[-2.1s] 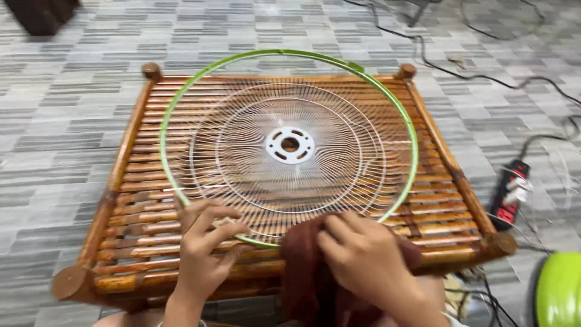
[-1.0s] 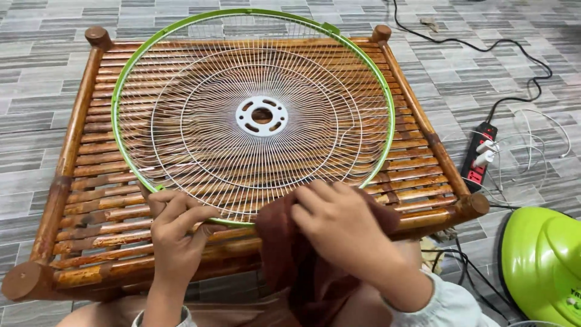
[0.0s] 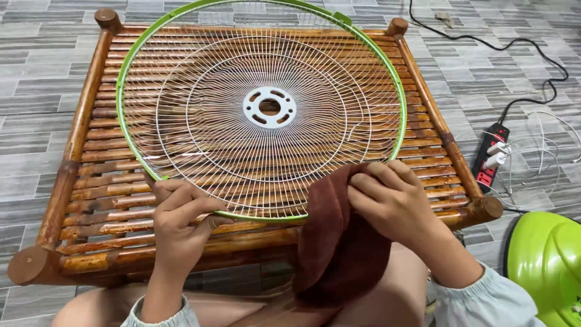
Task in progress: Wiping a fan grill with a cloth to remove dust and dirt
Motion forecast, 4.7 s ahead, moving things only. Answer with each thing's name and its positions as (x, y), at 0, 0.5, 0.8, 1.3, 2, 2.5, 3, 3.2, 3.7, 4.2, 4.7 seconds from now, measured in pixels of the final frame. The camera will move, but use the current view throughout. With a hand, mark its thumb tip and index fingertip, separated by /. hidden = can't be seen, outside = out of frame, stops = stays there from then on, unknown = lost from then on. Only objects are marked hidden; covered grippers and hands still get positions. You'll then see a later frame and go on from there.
white wire fan grill with green rim: (269, 107) (269, 107) (272, 108) (272, 108) (267, 108) (268, 108) (266, 107) (265, 107) (265, 107) (267, 106) (281, 113)
dark brown cloth: (343, 232) (336, 232) (340, 234) (334, 233) (326, 233) (293, 240) (340, 229) (316, 233) (296, 237) (353, 224) (280, 249)
left hand: (225, 216)/(225, 210) (232, 218)/(224, 210) (230, 219)/(222, 212) (226, 221)/(221, 213) (243, 222)/(234, 218) (236, 213)/(235, 218) (245, 218)/(236, 215) (245, 218)/(235, 214) (236, 217)/(231, 215) (236, 218)/(226, 213) (213, 229)/(223, 215)
right hand: (350, 196)/(345, 186) (340, 202)/(336, 200) (342, 201)/(340, 199) (337, 195)/(338, 195) (312, 214)/(311, 206) (285, 219)/(285, 210) (336, 201)/(338, 197) (299, 212)/(302, 209) (293, 211)/(295, 209) (344, 194)/(349, 194) (254, 218)/(267, 223)

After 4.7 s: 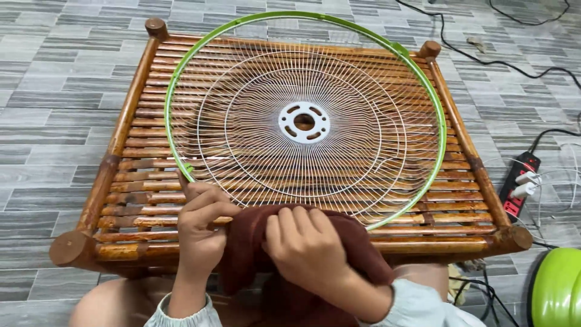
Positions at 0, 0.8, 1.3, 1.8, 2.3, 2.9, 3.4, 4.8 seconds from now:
white wire fan grill with green rim: (304, 122) (293, 120) (290, 117) (288, 119) (293, 119) (283, 117) stops
dark brown cloth: (295, 254) (359, 240) (299, 252) (378, 234) (303, 253) (378, 232) (331, 243) (318, 246)
left hand: (230, 229)/(241, 216) (246, 225)/(238, 219) (226, 226)/(235, 216) (246, 222)/(237, 219) (253, 214)/(242, 216) (252, 221)/(241, 216) (256, 216)/(246, 214) (253, 216)/(256, 219)
right hand: (272, 222)/(283, 228) (332, 226)/(347, 215) (274, 216)/(285, 221) (361, 204)/(370, 198) (274, 214)/(286, 221) (367, 197)/(376, 194) (304, 215)/(318, 223) (290, 214)/(298, 222)

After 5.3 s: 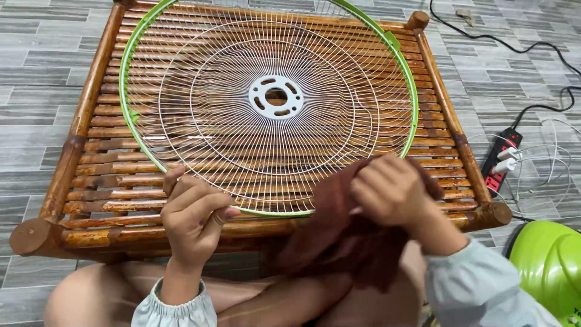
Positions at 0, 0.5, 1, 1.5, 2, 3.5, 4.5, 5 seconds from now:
dark brown cloth: (356, 223) (325, 231) (307, 231) (335, 208) (332, 201) (346, 211) (370, 225) (371, 227)
left hand: (243, 205)/(236, 210) (250, 205)/(241, 207) (246, 206)/(239, 205) (233, 189)/(229, 195) (240, 183)/(237, 190) (291, 207)/(295, 199) (299, 205)/(308, 197) (306, 203)/(314, 192)
right hand: (343, 197)/(355, 185) (297, 211)/(316, 206) (303, 210)/(305, 205) (332, 197)/(328, 192) (324, 184)/(326, 180) (319, 210)/(321, 207) (368, 234)/(370, 205) (349, 185)/(342, 173)

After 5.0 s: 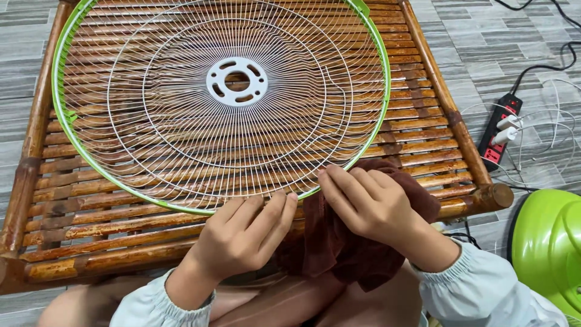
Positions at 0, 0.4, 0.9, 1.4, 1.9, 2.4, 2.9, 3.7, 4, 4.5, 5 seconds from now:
dark brown cloth: (356, 227) (356, 227) (356, 227) (363, 231) (309, 221) (292, 234) (309, 219) (344, 215) (285, 230) (335, 217) (341, 223)
left hand: (285, 206)/(292, 194) (300, 201)/(305, 189) (292, 206)/(300, 186) (193, 206)/(200, 183) (205, 195)/(204, 186) (200, 198)/(206, 198) (208, 195)/(207, 196) (214, 184)/(202, 198) (211, 180)/(202, 196) (211, 183)/(200, 198) (204, 181)/(194, 195)
right hand: (331, 180)/(322, 169) (324, 178)/(319, 174) (323, 186)/(315, 175) (362, 233)/(352, 210) (244, 226)/(230, 189) (274, 195)/(272, 191) (219, 223)/(221, 186) (316, 180)/(313, 175) (236, 197)/(238, 193) (332, 181)/(328, 163) (313, 200)/(304, 180)

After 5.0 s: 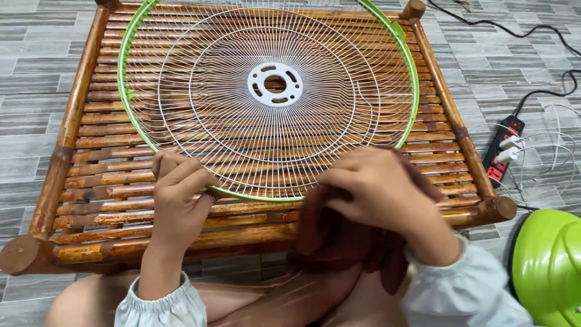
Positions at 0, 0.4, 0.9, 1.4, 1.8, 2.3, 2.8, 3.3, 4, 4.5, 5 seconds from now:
white wire fan grill with green rim: (274, 84) (280, 86) (279, 86) (277, 87) (278, 86) (278, 86) (284, 90) (286, 90) (284, 91) (282, 92) (272, 89)
dark brown cloth: (359, 223) (303, 232) (378, 217) (371, 222) (362, 223) (313, 229) (357, 231) (309, 239) (340, 231) (332, 231) (352, 225)
left hand: (229, 177)/(220, 190) (229, 179)/(218, 188) (229, 181)/(218, 187) (265, 200)/(255, 197) (250, 195)/(251, 195) (247, 201)/(245, 197) (253, 206)/(246, 202) (251, 202)/(247, 198) (260, 205)/(246, 202) (254, 206)/(238, 201) (263, 203)/(258, 191)
right hand: (329, 202)/(323, 182) (280, 212)/(278, 191) (382, 177)/(375, 161) (365, 188)/(355, 174) (335, 196)/(328, 188) (296, 200)/(295, 192) (362, 199)/(350, 188) (290, 202)/(292, 199) (299, 198)/(298, 196) (343, 192)/(341, 189) (339, 199)/(330, 188)

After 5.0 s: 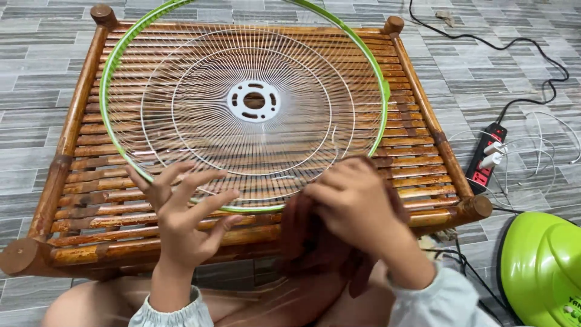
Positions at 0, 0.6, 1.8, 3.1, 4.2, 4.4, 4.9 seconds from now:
dark brown cloth: (331, 227) (300, 242) (308, 240) (304, 241) (279, 241) (319, 232) (353, 225)
left hand: (244, 208)/(240, 196) (235, 215)/(227, 206) (233, 210)/(225, 205) (230, 210)/(221, 207) (227, 212)/(222, 206) (229, 212)/(222, 204) (231, 215)/(220, 209)
right hand: (319, 202)/(309, 192) (305, 206)/(299, 200) (317, 197)/(305, 196) (312, 200)/(304, 198) (268, 209)/(263, 202) (330, 202)/(320, 191) (344, 201)/(330, 187)

